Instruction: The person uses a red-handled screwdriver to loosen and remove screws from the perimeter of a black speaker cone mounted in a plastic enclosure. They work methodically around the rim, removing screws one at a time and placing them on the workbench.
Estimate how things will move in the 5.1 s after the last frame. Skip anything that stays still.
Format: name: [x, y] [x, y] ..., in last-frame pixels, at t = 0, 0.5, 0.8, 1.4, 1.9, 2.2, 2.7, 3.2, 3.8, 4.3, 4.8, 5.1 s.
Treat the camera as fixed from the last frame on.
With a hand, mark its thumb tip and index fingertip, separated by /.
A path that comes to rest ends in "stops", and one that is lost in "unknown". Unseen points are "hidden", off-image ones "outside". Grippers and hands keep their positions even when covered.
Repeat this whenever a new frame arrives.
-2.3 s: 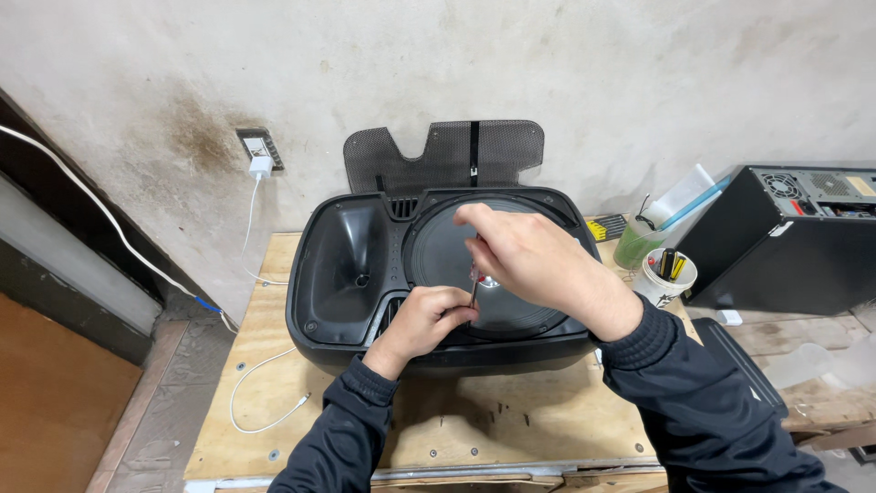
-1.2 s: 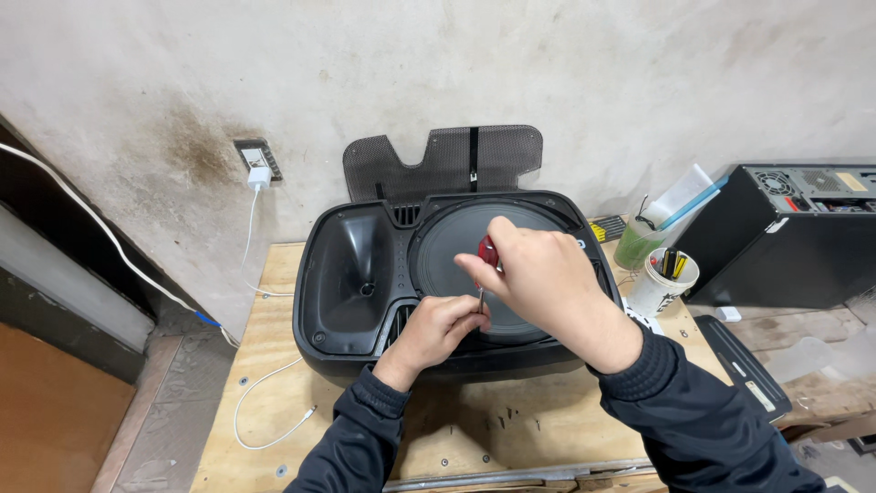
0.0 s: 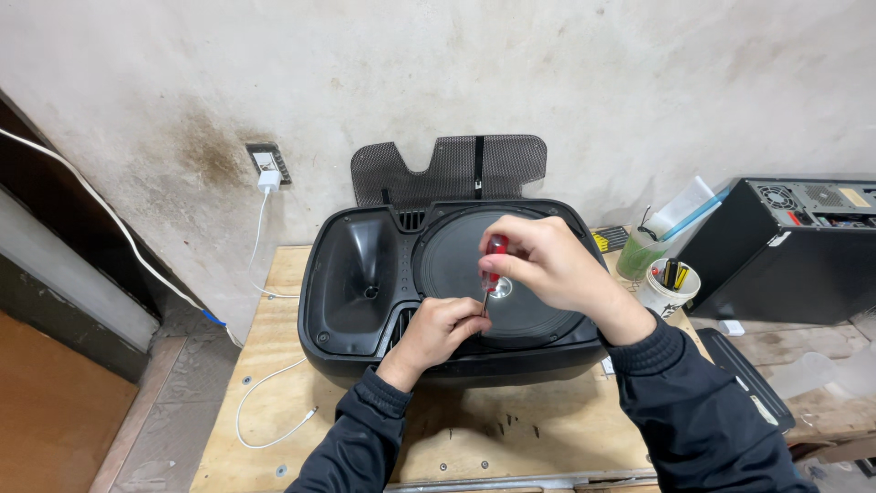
right hand: [479, 259]/[481, 253] [472, 256]/[503, 244] [472, 251]/[488, 245] [472, 252]/[493, 246] [471, 251]/[495, 258] [469, 259]/[491, 259] [470, 257]/[505, 254] [473, 254]/[476, 242] [475, 260]/[487, 245] [480, 256]/[478, 249] stops

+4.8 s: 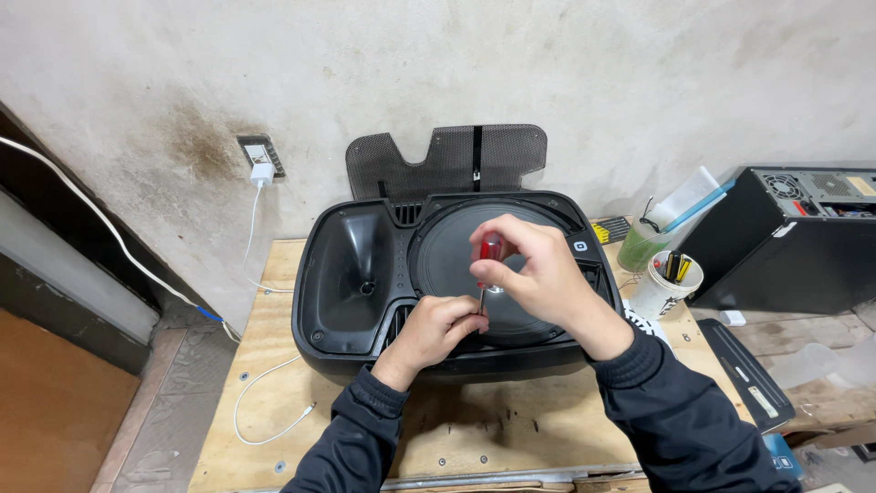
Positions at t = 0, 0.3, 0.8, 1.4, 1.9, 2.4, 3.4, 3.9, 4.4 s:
right hand: [467, 265]/[471, 244] [471, 261]/[476, 245] [468, 254]/[456, 243] [478, 253]/[464, 238] [474, 246]/[473, 258] [475, 260]/[481, 249] [478, 255]/[479, 238] [473, 266]/[468, 246] [474, 263]/[482, 243]

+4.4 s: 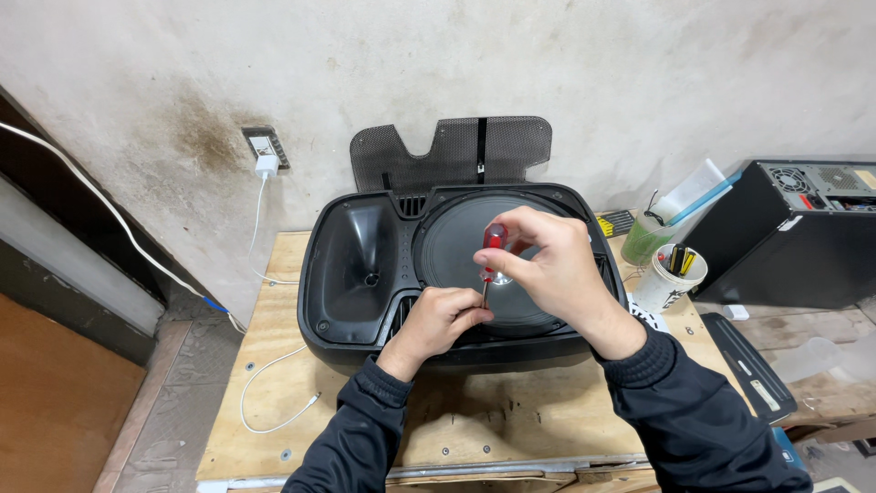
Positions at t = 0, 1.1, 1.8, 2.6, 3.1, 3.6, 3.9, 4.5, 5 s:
right hand: [478, 255]/[486, 235] [477, 258]/[488, 235] [502, 227]/[472, 226] [483, 234]/[476, 247] [478, 263]/[496, 235] [483, 249]/[478, 238] [478, 255]/[468, 250] [475, 252]/[491, 229] [476, 261]/[473, 249]

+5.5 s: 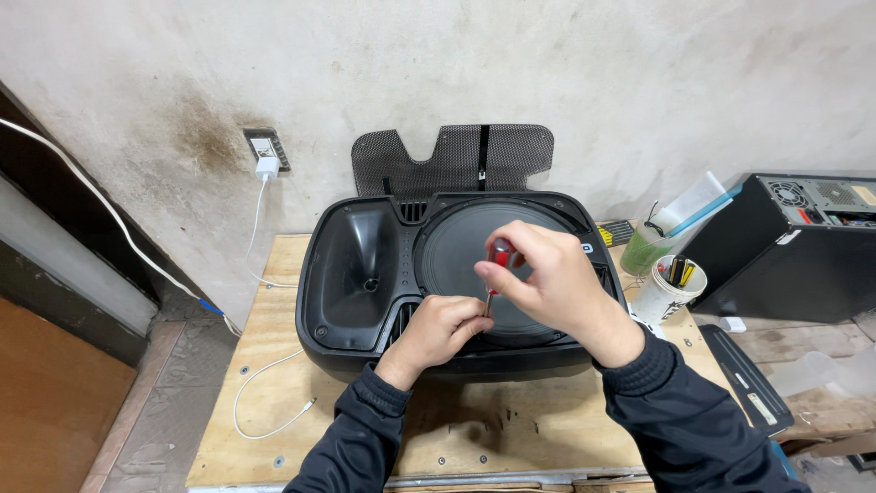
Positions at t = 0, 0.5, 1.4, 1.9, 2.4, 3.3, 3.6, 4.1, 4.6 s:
right hand: [477, 266]/[485, 250] [477, 258]/[488, 249] [473, 261]/[496, 241] [481, 265]/[479, 255] [481, 262]/[490, 232] [485, 260]/[490, 250] [487, 269]/[479, 256] [482, 261]/[502, 240] [489, 254]/[483, 238]

